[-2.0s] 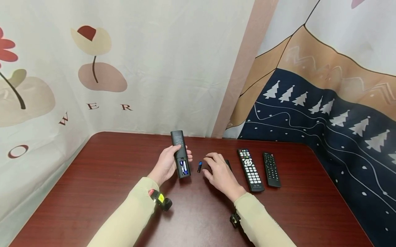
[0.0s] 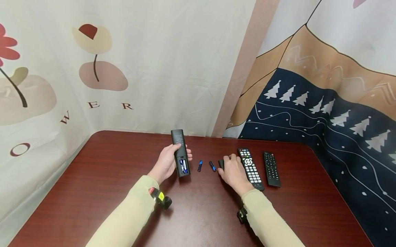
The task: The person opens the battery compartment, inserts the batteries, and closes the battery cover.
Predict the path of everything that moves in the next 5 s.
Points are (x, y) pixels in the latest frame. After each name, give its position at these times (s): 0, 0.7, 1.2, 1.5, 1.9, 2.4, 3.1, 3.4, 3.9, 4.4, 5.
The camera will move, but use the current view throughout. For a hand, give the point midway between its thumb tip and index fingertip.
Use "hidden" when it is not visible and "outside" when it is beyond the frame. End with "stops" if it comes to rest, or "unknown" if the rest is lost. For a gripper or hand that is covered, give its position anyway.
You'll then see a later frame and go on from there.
black battery cover: (221, 164) (220, 165) (220, 163) (220, 162) (216, 160) (211, 160) (204, 163) (202, 163) (197, 165) (194, 167) (189, 166)
right hand: (216, 164) (219, 166) (218, 166) (217, 164) (212, 161) (207, 160) (199, 162) (197, 163) (191, 166) (187, 168) (183, 165)

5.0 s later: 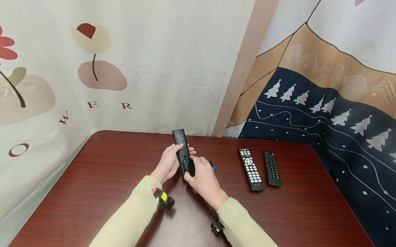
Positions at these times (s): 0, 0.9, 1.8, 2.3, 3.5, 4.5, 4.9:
right hand: (183, 165) (181, 165) (179, 164) (178, 168) (179, 166) (178, 167) (177, 170)

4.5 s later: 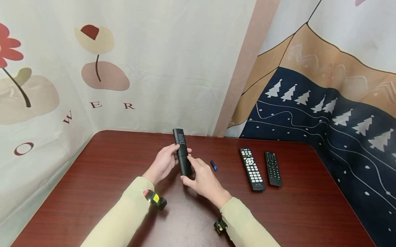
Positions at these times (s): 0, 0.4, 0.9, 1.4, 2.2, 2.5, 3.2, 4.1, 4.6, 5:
long black remote control: (183, 152) (180, 152) (173, 151) (167, 152) (160, 153) (158, 154) (155, 153) (150, 153) stops
black battery cover: (186, 167) (183, 167) (175, 165) hidden hidden hidden hidden hidden hidden hidden
left hand: (177, 144) (174, 144) (168, 144) (164, 144) (156, 146) (154, 148) (151, 149) (146, 154) (143, 155) (142, 157)
right hand: (179, 166) (178, 169) (184, 166) (192, 164) (204, 163) (210, 163) (227, 162) (248, 160) (257, 160) (263, 159)

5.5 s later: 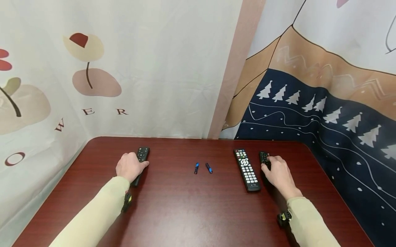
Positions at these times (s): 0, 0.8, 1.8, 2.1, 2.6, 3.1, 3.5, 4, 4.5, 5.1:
long black remote control: (141, 160) (139, 160) (134, 167) stops
slim black remote control: (265, 161) (264, 163) (261, 162) (261, 160) (258, 157) (253, 156) (248, 155) (240, 156) (230, 156) (223, 158)
left hand: (135, 163) (133, 161) (137, 155) (138, 155) (141, 155) (143, 155) (145, 156) (148, 156) (152, 155) (159, 155)
right hand: (261, 162) (263, 165) (263, 165) (262, 163) (256, 158) (252, 156) (247, 154) (240, 153) (234, 153) (227, 154)

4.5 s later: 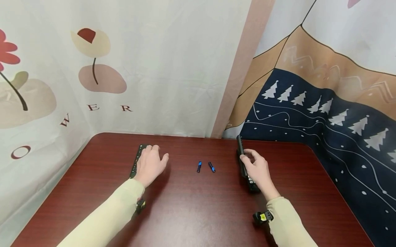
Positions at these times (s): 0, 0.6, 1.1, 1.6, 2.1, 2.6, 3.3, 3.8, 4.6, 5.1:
slim black remote control: (241, 156) (235, 157) (231, 159) (227, 159) (223, 160) stops
left hand: (156, 152) (163, 152) (171, 153) (180, 154) (190, 156) (204, 161) (215, 167) (218, 170) stops
right hand: (237, 153) (230, 153) (227, 154) (223, 155) (220, 156) stops

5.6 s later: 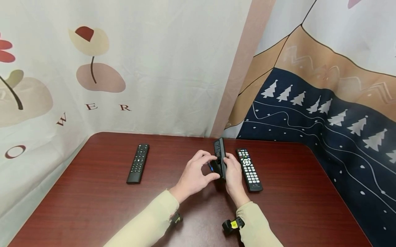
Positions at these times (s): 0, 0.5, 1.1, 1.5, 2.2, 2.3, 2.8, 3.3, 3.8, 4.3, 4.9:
black battery cover: (215, 168) (215, 170) (213, 171) (211, 171) (199, 171) (197, 172) (191, 174) (186, 175) (185, 175) (184, 174) (186, 178)
left hand: (213, 167) (207, 166) (205, 166) (204, 164) (195, 163) (194, 163) (188, 165) (183, 167) (181, 166) (182, 166) (189, 166)

